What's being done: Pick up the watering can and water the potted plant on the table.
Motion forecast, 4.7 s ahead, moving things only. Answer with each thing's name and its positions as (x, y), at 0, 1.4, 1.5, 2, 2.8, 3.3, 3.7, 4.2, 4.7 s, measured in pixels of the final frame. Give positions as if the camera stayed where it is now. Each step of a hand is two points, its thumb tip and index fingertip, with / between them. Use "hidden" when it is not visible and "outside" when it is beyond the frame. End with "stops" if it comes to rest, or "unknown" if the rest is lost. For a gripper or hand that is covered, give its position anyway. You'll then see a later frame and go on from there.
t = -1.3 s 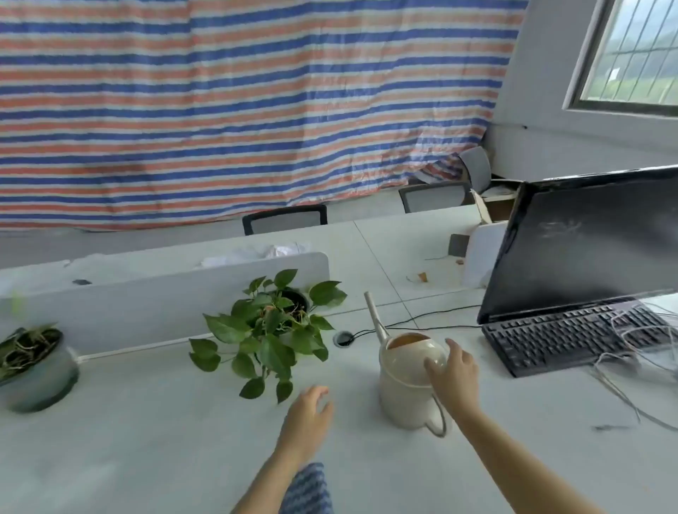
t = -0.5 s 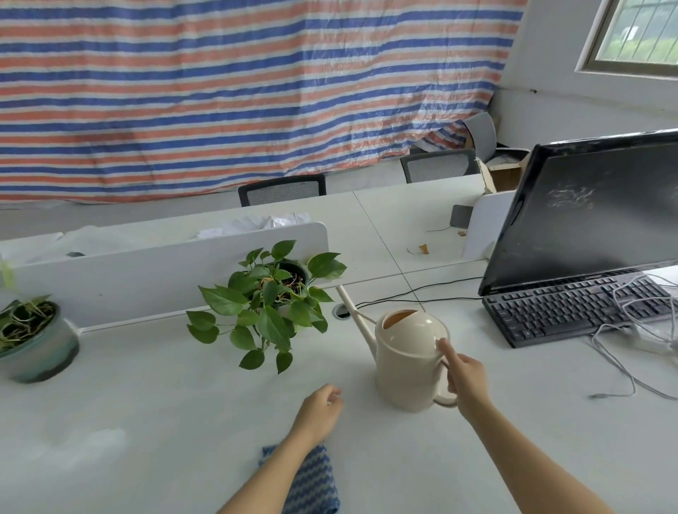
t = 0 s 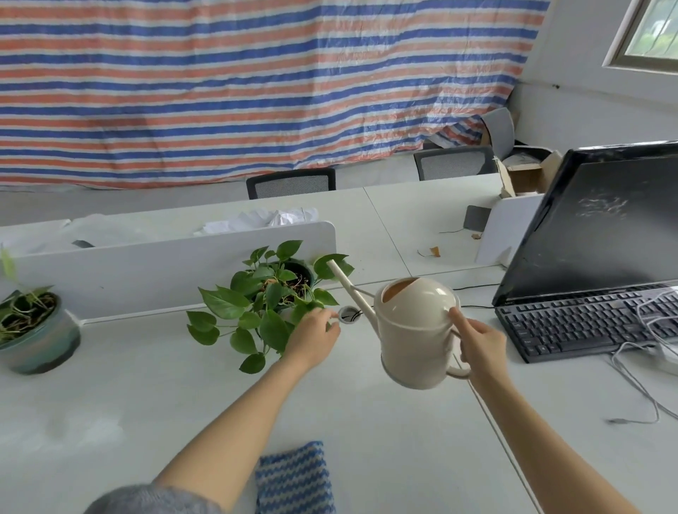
cream watering can: (415, 333) (378, 297) (378, 298) (413, 319) (416, 351) (420, 354) stops
left hand: (335, 318)/(337, 310) (276, 302)/(277, 286) (271, 305)/(274, 294) (290, 334)/(291, 336) (277, 376)/(279, 370) (210, 363)/(211, 368) (187, 301)/(199, 302) (253, 291)/(248, 299) (247, 318)/(246, 316)
right hand: (446, 310)/(444, 330) (393, 262)/(404, 261) (392, 262)/(404, 260) (460, 295)/(447, 303) (462, 342)/(449, 346) (465, 308)/(453, 311) (332, 275)/(325, 281) (312, 291)/(314, 296) (308, 267)/(305, 274)

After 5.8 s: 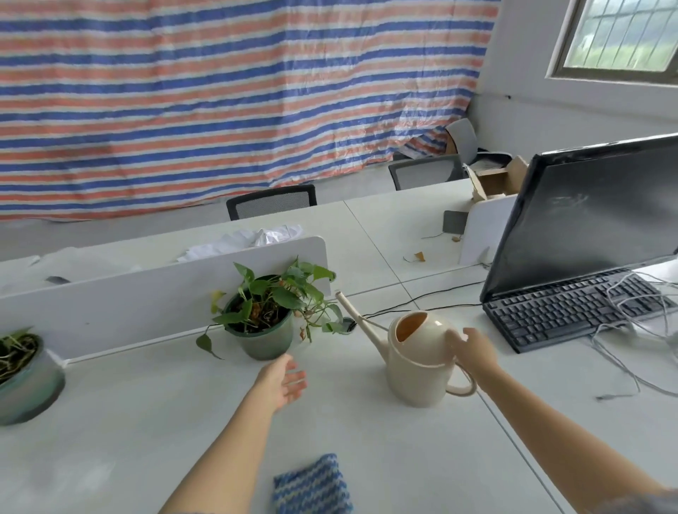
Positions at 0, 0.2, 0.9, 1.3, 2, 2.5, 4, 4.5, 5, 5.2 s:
cream watering can: (420, 358) (420, 362) (407, 406) (319, 472) outside outside outside outside outside outside
left hand: (293, 361)/(299, 368) (300, 370)/(307, 378) (302, 397)/(303, 400) (205, 483)/(217, 484) outside outside outside outside outside outside
right hand: (447, 331)/(458, 335) (446, 338)/(456, 374) (439, 367)/(467, 399) (345, 421)/(380, 453) outside outside outside outside outside/(6, 412) outside

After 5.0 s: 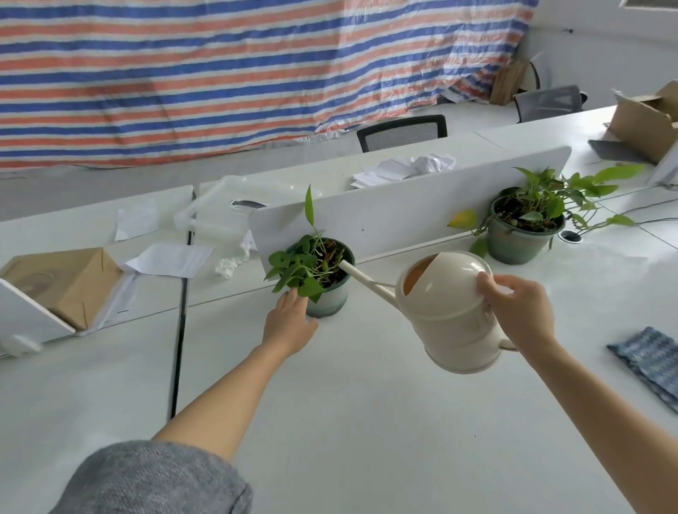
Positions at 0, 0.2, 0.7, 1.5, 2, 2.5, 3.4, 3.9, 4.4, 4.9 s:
cream watering can: (450, 312) (446, 319) (450, 301) (455, 304) (457, 320) (467, 342) (477, 342) stops
left hand: (311, 316)/(307, 290) (313, 315)/(308, 288) (313, 316)/(308, 291) (316, 320)/(308, 291) (314, 321)/(307, 293) (315, 320)/(307, 290) (275, 312)/(276, 318) (287, 253)/(290, 258) (287, 277)/(292, 277) (297, 283)/(293, 296)
right hand: (480, 270)/(476, 275) (475, 275)/(473, 277) (471, 253)/(477, 258) (477, 260)/(489, 260) (498, 284)/(493, 291) (515, 334)/(508, 334) (402, 299)/(397, 293) (347, 277)/(344, 284) (354, 271)/(348, 274) (428, 280)/(424, 266)

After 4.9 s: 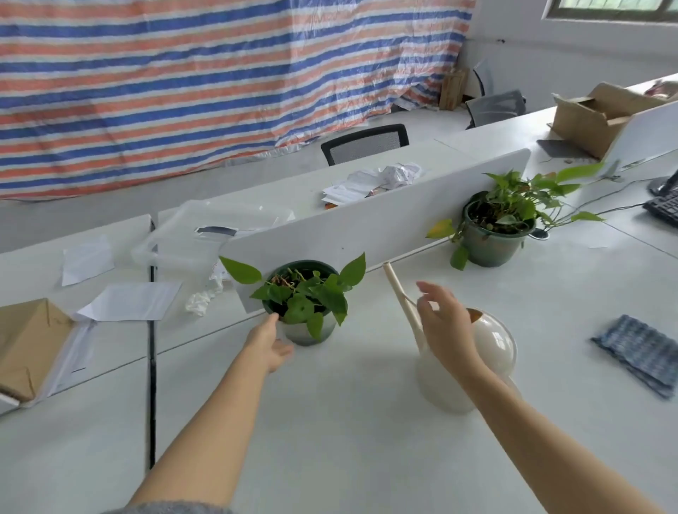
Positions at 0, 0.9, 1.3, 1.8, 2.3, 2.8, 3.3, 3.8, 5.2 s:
cream watering can: (471, 360) (468, 394) (372, 433) outside outside outside outside outside outside
left hand: (281, 314)/(277, 327) (269, 428)/(261, 427) (255, 394)/(272, 401) outside outside outside outside outside outside
right hand: (423, 298)/(416, 283) (512, 375)/(539, 419) (426, 406)/(439, 437) outside outside outside outside outside outside

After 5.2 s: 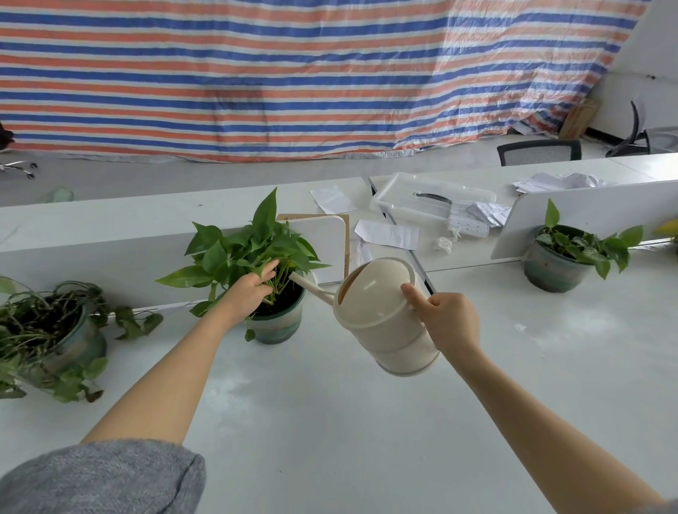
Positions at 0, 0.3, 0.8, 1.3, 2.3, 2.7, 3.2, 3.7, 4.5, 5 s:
cream watering can: (387, 316) (387, 328) (371, 327) (407, 323) (441, 367) (446, 362) stops
left hand: (271, 288)/(280, 259) (269, 287)/(279, 259) (274, 272)/(280, 255) (285, 295)/(290, 282) (271, 393)/(272, 398) (272, 396)/(271, 400) (245, 371)/(249, 365) (237, 326)/(240, 306) (267, 348)/(244, 328) (300, 399)/(294, 399)
right hand: (403, 283)/(431, 319) (401, 296)/(444, 324) (386, 292)/(430, 321) (437, 288)/(456, 327) (490, 365)/(478, 396) (492, 343)/(486, 341) (349, 315)/(350, 306) (304, 303)/(296, 298) (315, 315)/(320, 302) (444, 333)/(430, 313)

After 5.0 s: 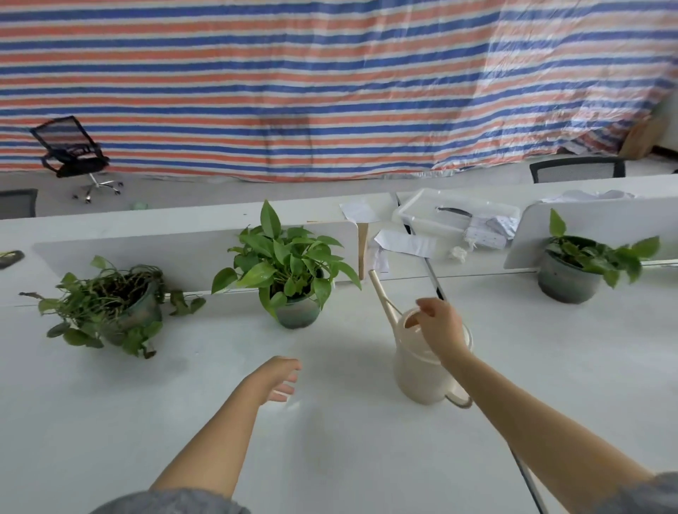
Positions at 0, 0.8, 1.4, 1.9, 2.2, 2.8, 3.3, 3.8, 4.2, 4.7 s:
cream watering can: (429, 360) (436, 371) (299, 444) outside outside outside outside (99, 332) (115, 319) (94, 328)
left hand: (302, 365)/(299, 367) (283, 422)/(280, 423) (194, 462)/(197, 466) outside outside outside outside/(11, 337) (54, 347)/(82, 328) (66, 336)/(90, 315) (61, 343)/(90, 322)
right hand: (426, 315)/(418, 300) (448, 356)/(472, 390) (321, 410)/(353, 450) outside outside outside outside (98, 309)/(76, 347) (112, 293)/(102, 321) (100, 301)/(67, 331)

